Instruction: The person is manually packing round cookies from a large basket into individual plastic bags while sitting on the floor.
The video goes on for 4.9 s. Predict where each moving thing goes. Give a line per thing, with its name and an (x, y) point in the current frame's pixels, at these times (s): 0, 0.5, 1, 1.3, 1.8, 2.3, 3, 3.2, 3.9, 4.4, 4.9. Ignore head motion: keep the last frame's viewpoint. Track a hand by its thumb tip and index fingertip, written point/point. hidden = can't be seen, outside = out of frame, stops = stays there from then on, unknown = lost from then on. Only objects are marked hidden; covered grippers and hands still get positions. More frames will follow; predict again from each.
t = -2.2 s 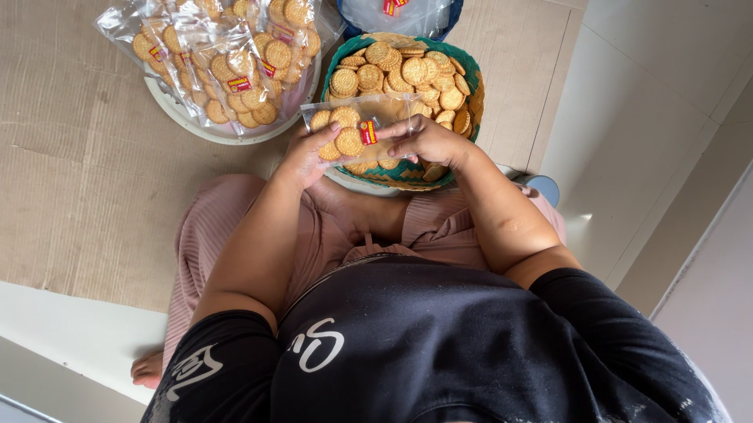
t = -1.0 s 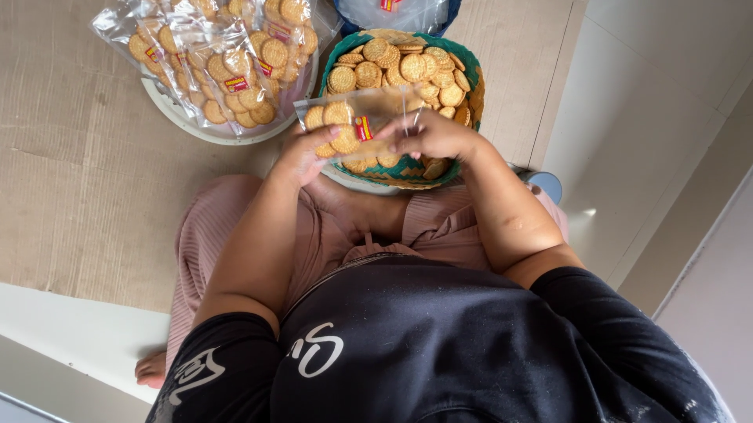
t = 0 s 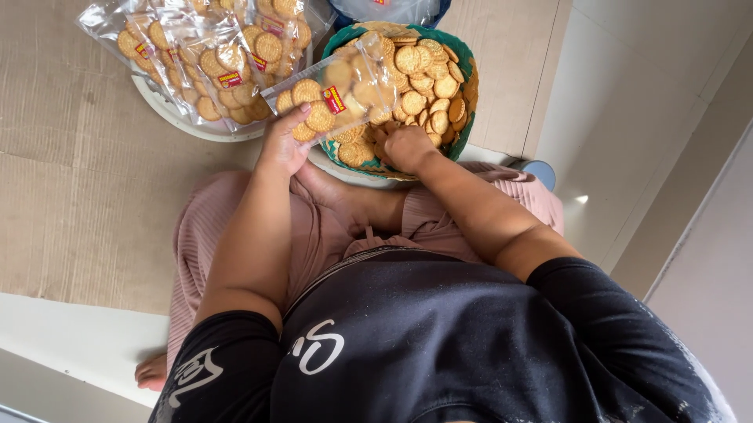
clear plastic cookie bag with red label: (332, 95) (330, 97) (334, 100) (337, 105) (336, 115) (344, 120) (351, 122) (352, 121) (352, 120) (345, 109) (331, 91)
round golden cookie: hidden (398, 102) (407, 72) (391, 85) (364, 124) (361, 110) (357, 111) (358, 109) (359, 108) (350, 97) (331, 82)
left hand: (308, 104)/(305, 102) (307, 107)/(302, 105) (306, 114)/(311, 107) (309, 116)/(313, 106) (318, 117)/(313, 109) (326, 124)/(322, 112) (333, 126)/(328, 115) (335, 127)/(331, 116) (338, 127)/(332, 116) (323, 114)/(318, 110) (309, 101)/(303, 101)
right hand: (383, 161)/(383, 135) (409, 101)/(402, 85) (420, 73)/(423, 62) (402, 88)/(407, 78) (393, 117)/(382, 111) (387, 131)/(373, 120) (384, 123)/(368, 117) (385, 121)/(371, 116) (386, 121)/(376, 112) (385, 105)/(382, 89) (385, 132)/(385, 128)

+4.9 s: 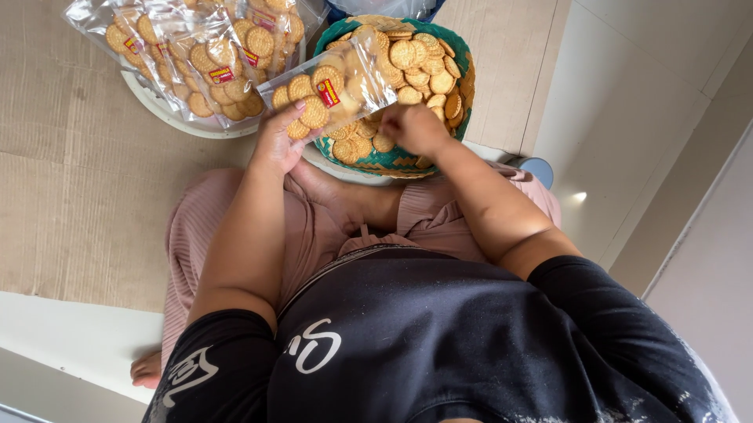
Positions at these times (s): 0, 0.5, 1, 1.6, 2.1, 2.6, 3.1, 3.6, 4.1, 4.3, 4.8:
clear plastic cookie bag with red label: (327, 89) (331, 92) (329, 92) (328, 93) (330, 99) (335, 107) (343, 113) (348, 115) stops
round golden cookie: (327, 80) (334, 85) (331, 83) (329, 85) (332, 90) (340, 97) (349, 103) (357, 110) (362, 113) (368, 109) (362, 100)
round golden cookie: hidden hidden hidden (410, 68) (401, 74) (374, 111) (366, 123) (362, 124) (355, 127) (360, 125) (360, 121)
left hand: (305, 99)/(299, 99) (311, 104)/(305, 101) (310, 103)/(301, 102) (300, 111)/(306, 104) (303, 113)/(308, 106) (314, 115)/(307, 108) (323, 117)/(317, 106) (330, 125)/(321, 108) (334, 126)/(323, 106) (337, 125)/(328, 107) (336, 124)/(329, 108)
right hand: (382, 130)/(382, 127) (381, 153)/(381, 136) (385, 141)/(379, 133) (427, 70)/(428, 56) (418, 74)/(416, 63) (386, 105)/(381, 88) (379, 118)/(380, 108) (374, 124)/(369, 108) (375, 128)/(366, 112) (382, 127)/(374, 112) (380, 123)/(377, 102)

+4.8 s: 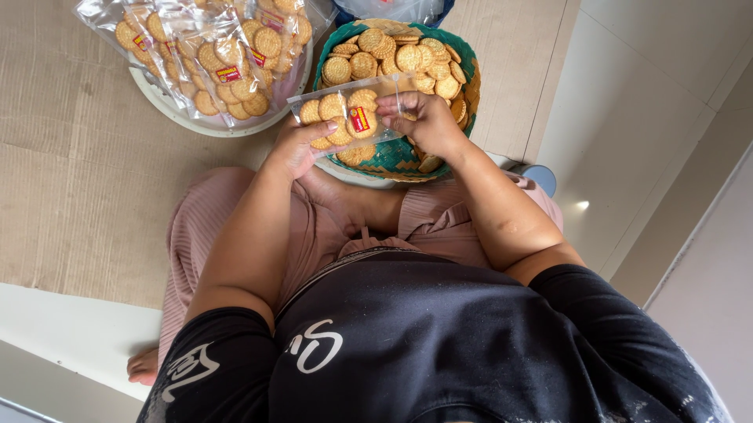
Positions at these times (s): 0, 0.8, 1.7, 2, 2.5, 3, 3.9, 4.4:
clear plastic cookie bag with red label: (354, 116) (362, 117) (307, 90) (327, 102) (351, 120) (366, 133) (388, 145) (384, 161)
round golden cookie: (364, 102) (365, 107) (295, 93) (316, 106) (337, 122) (353, 132) (374, 144) hidden
round golden cookie: (361, 123) (372, 125) (316, 93) (337, 109) (359, 130) (370, 142) (390, 157) (388, 171)
round golden cookie: hidden hidden hidden hidden (408, 62) (417, 69) (404, 115) (388, 148)
left hand: (337, 126)/(331, 110) (298, 94)/(341, 103) (308, 112)/(310, 95) (326, 128)/(327, 102) (347, 144)/(350, 124) (357, 156)/(367, 129) (376, 167)/(383, 148) (375, 177)/(381, 153)
right hand: (382, 126)/(379, 105) (400, 124)/(383, 105) (443, 70)/(438, 60) (414, 79)/(423, 46) (413, 69)/(413, 54) (430, 74)/(430, 58) (422, 115)/(426, 94) (393, 147)/(394, 143)

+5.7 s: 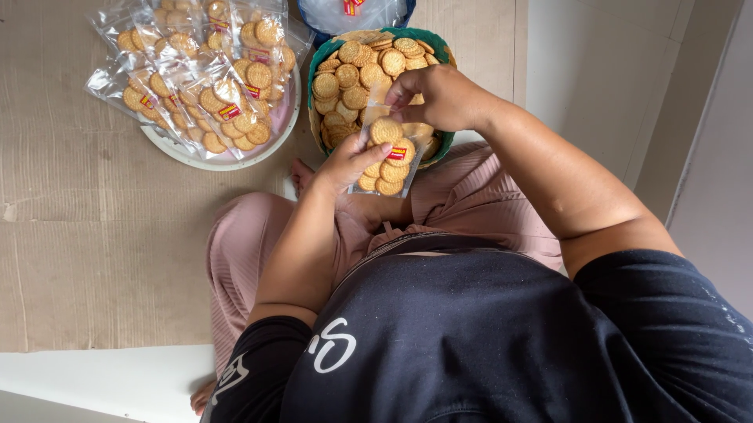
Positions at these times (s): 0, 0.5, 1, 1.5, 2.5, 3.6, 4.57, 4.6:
clear plastic cookie bag with red label: (392, 148) (329, 106) (344, 116) (348, 121) (365, 132) (368, 138) (361, 131) (360, 131)
round golden cookie: (400, 152) (341, 114) (357, 125) (360, 131) (370, 140) (375, 145) (370, 139) (370, 139)
round golden cookie: (386, 132) (312, 99) (333, 110) (339, 116) (356, 122) (363, 128) (353, 119) (354, 119)
round golden cookie: hidden hidden hidden hidden (395, 68) (389, 122) (373, 109) (372, 108)
left hand: (387, 150)/(396, 137) (319, 113)/(323, 105) (348, 117)/(343, 105) (355, 125)/(351, 114) (364, 135)/(367, 118) (375, 143)/(371, 131) (365, 141)/(363, 114) (365, 141)/(363, 114)
right hand: (400, 122)/(393, 106) (418, 76)/(417, 73) (420, 125)/(430, 118) (416, 134)/(418, 107) (405, 72)/(409, 57) (388, 129)/(379, 123) (374, 110)/(373, 103) (372, 109)/(371, 101)

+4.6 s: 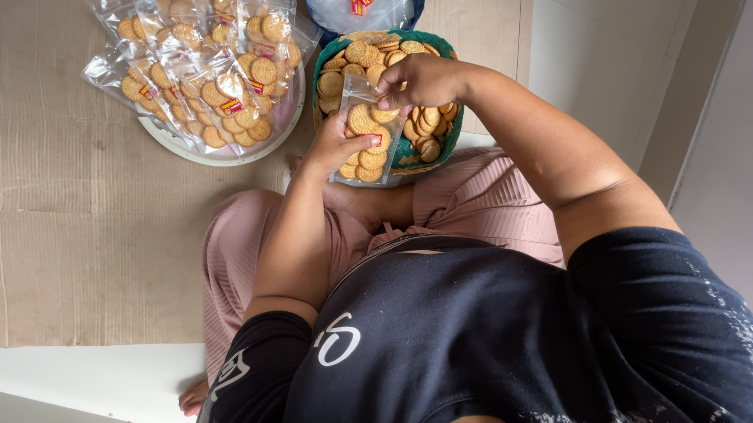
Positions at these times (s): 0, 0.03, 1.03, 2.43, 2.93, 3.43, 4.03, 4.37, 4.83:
clear plastic cookie bag with red label: (369, 132) (368, 132) (368, 129) (368, 142) (370, 154) (378, 159) stops
round golden cookie: (362, 119) (363, 119) (358, 116) (356, 138) (357, 146) (361, 154) (363, 151) (365, 154) (366, 147)
round golden cookie: (384, 110) (383, 109) (383, 115) (377, 134) (377, 141) (380, 146) (382, 139) (383, 144) (384, 137)
left hand: (372, 142)/(372, 115) (372, 142)/(371, 115) (372, 132)/(370, 113) (373, 121)/(372, 122) (367, 127)/(363, 127) (365, 135)/(364, 132) (356, 131)/(353, 130) (364, 136)/(362, 132) (356, 128)/(353, 126)
right hand: (384, 111)/(383, 104) (383, 110)/(381, 102) (377, 116)/(371, 99) (367, 121)/(370, 101) (369, 124)/(371, 121) (364, 134)/(370, 130) (372, 119)/(377, 121) (365, 135)/(370, 130) (372, 119)/(375, 117)

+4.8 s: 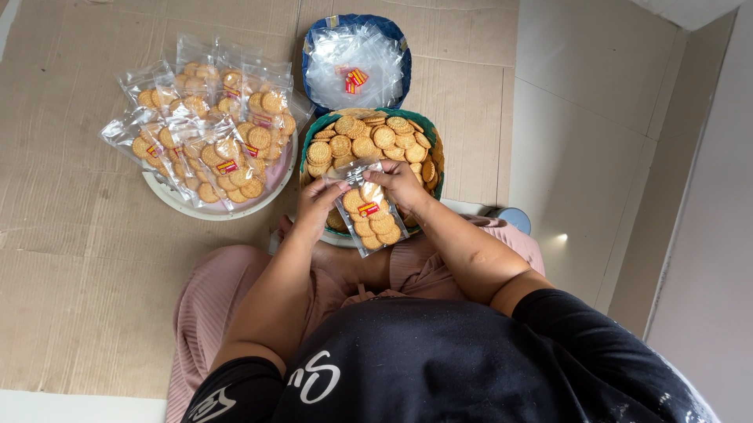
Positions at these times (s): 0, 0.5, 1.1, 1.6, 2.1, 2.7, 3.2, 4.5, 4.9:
clear plastic cookie bag with red label: (368, 208) (369, 208) (373, 209) (372, 207) (360, 204) (222, 167) (220, 158) stops
round golden cookie: (354, 201) (355, 201) (356, 204) (358, 199) (348, 197) (212, 163) (206, 155) stops
round golden cookie: (372, 193) (373, 191) (372, 194) (374, 190) (368, 190) (233, 155) (224, 143) stops
left hand: (346, 183)/(344, 181) (351, 182)/(350, 179) (356, 186)/(355, 182) (351, 180)/(351, 178) (338, 174)/(337, 175) (195, 148)/(199, 150) (210, 157)/(171, 134) (300, 121)/(300, 100) (332, 84)/(322, 68)
right hand: (361, 177)/(364, 176) (364, 176)/(368, 176) (360, 182)/(366, 182) (358, 178)/(363, 177) (378, 164)/(379, 167) (383, 164)/(378, 169) (369, 176)/(364, 178) (349, 159)/(343, 154) (353, 166)/(347, 157)

